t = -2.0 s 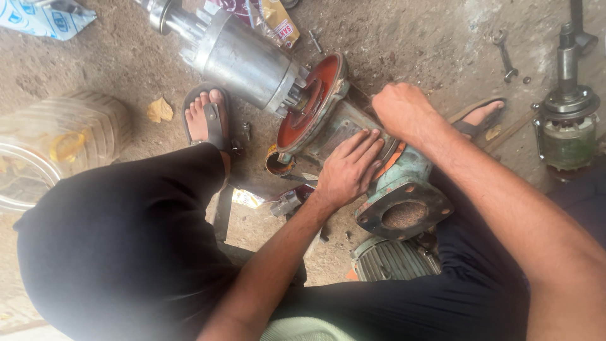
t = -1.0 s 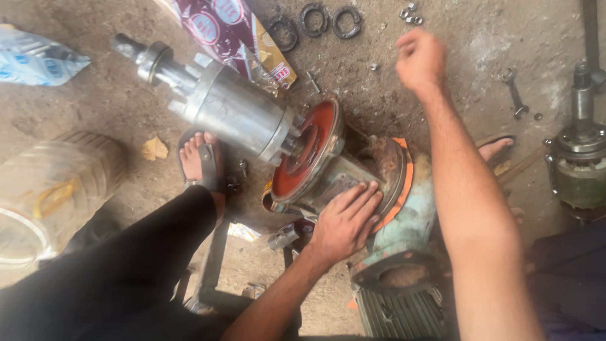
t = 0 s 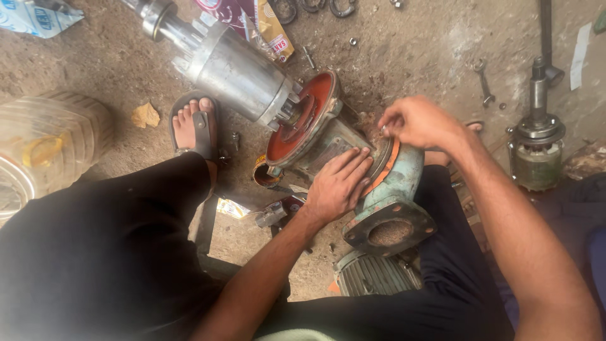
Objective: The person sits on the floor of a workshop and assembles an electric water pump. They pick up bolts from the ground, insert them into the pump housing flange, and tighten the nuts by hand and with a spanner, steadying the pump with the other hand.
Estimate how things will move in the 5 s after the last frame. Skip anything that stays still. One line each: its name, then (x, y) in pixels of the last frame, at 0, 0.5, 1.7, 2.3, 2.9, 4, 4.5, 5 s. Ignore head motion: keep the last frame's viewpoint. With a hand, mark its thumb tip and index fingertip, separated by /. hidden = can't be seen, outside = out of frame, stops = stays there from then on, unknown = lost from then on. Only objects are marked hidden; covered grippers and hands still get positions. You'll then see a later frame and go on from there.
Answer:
small steel hex nut: (384, 129) (377, 131) (375, 132) (377, 132) (369, 138) hidden (378, 138) (378, 138)
left hand: (373, 177)/(376, 151) (374, 176)/(377, 150) (373, 177)/(377, 151) (374, 178)/(378, 151) (374, 178)/(380, 150) (371, 180)/(375, 155) (365, 188)/(367, 165) (364, 190)/(367, 166)
right hand: (385, 132)/(379, 124) (373, 135)/(375, 124) (368, 137)/(363, 128) (367, 129)/(360, 120) (362, 140)/(371, 128) (372, 130)/(377, 125) unknown

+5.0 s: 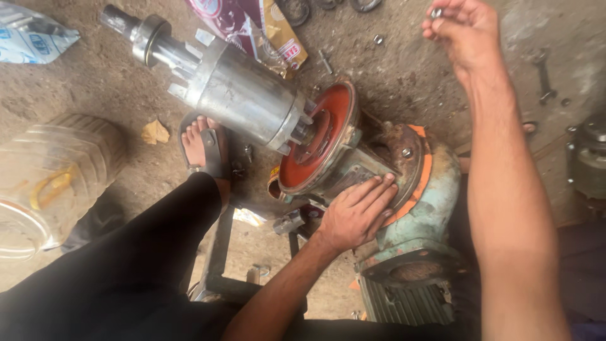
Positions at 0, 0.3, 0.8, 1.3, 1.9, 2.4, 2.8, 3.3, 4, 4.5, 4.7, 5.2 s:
small steel hex nut: hidden (436, 36) (414, 66) (420, 62) (438, 33) (453, 10) outside stops
small steel hex nut: hidden hidden hidden hidden hidden hidden (457, 29) (457, 42) (413, 90) hidden hidden hidden
left hand: (389, 211)/(393, 185) (391, 210)/(394, 185) (391, 210)/(394, 186) (390, 211)/(393, 186) (387, 210)/(392, 185) (388, 210)/(393, 184) (388, 210)/(392, 185) (387, 210)/(392, 185) (387, 210)/(392, 185) (372, 210)/(381, 189) stops

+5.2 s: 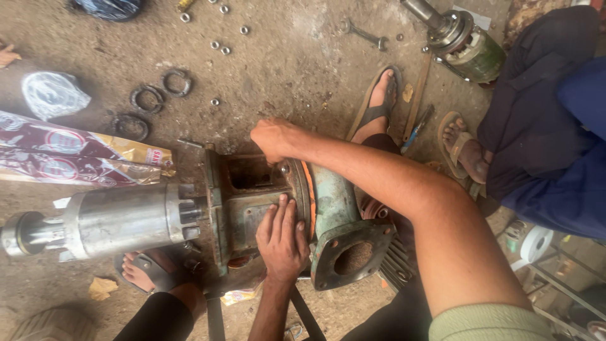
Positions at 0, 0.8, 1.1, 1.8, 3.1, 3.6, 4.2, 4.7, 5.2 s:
steel open-ended spanner: (365, 36) (365, 36) (365, 36) (365, 36) (365, 36) (365, 36) (332, 69) (296, 104) (288, 116)
left hand: (297, 221)/(290, 201) (298, 221)/(291, 200) (299, 220)/(291, 199) (308, 215)/(295, 193) (310, 217)/(299, 196) (295, 231)/(288, 212) (294, 218)/(284, 195) (302, 179)/(280, 162) (303, 178)/(280, 158)
right hand: (274, 159)/(274, 149) (278, 151)/(275, 149) (269, 152)/(268, 151) (281, 148)/(279, 145) (300, 73)/(297, 68) (375, 49)/(377, 17) (361, 40)/(363, 40) (288, 44)/(291, 87) (276, 47)/(258, 96)

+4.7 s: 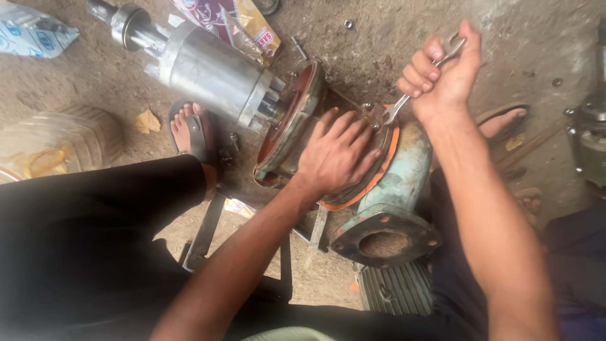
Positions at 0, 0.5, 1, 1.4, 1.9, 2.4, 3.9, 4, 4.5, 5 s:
steel open-ended spanner: (424, 78) (406, 84) (408, 82) (393, 87) (418, 95) (406, 143) (419, 121) (417, 133) (421, 91) (417, 118)
right hand: (477, 8)/(441, 55) (461, 3)/(404, 43) outside/(404, 29) (400, 18)/(364, 39) (481, 26)/(441, 60) (401, 155)/(408, 149) (480, 69)/(461, 92) (463, 102)/(444, 131) outside/(445, 35) (474, 63)/(452, 94)

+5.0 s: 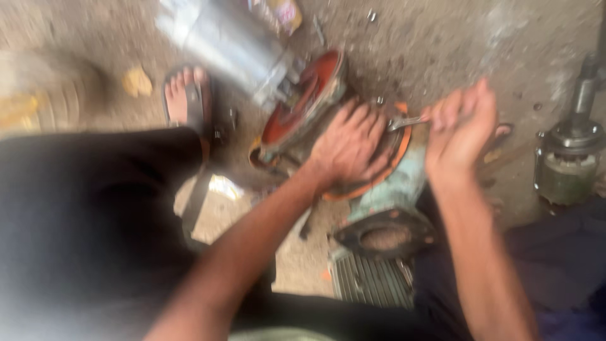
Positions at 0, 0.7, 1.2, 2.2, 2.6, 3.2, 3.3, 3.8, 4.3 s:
steel open-ended spanner: (428, 117) (429, 92) (409, 94) (439, 90) (406, 95) (412, 117) (412, 121) (532, 96) (420, 88)
left hand: (394, 150)/(384, 108) (393, 153)/(387, 120) (395, 152)/(388, 117) (397, 152)/(392, 115) (394, 154)/(387, 119) (396, 154)/(387, 122) (394, 156)/(387, 125) (395, 160)/(388, 128) (394, 157)/(388, 121)
right hand: (494, 73)/(466, 99) (504, 10)/(460, 33) outside/(409, 39) (534, 10)/(473, 34) outside/(408, 37) (450, 70)/(430, 99) (450, 98)/(431, 121) outside/(558, 65) (457, 20)/(443, 33)

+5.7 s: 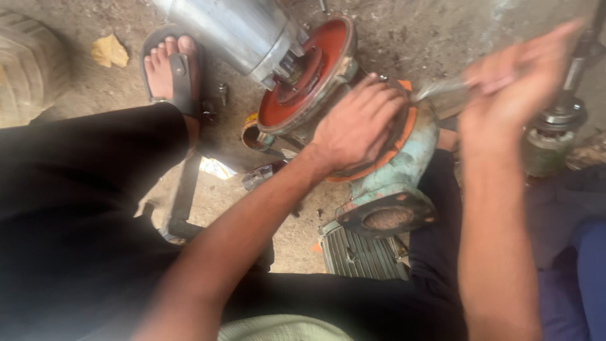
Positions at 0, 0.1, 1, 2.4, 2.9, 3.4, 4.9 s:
steel open-ended spanner: (469, 81) (493, 76) (413, 150) (421, 124) (421, 145) (449, 71) (447, 52)
left hand: (396, 122)/(409, 90) (382, 125)/(400, 95) (361, 170)/(372, 135) (362, 167)/(377, 128) (362, 167)/(377, 124) (402, 107)/(413, 77) (405, 95)/(405, 70)
right hand: (564, 36)/(522, 64) (602, 26)/(541, 64) (473, 125)/(452, 150) (502, 67)/(462, 98) (498, 117)/(449, 146) outside/(492, 15) outside/(494, 0)

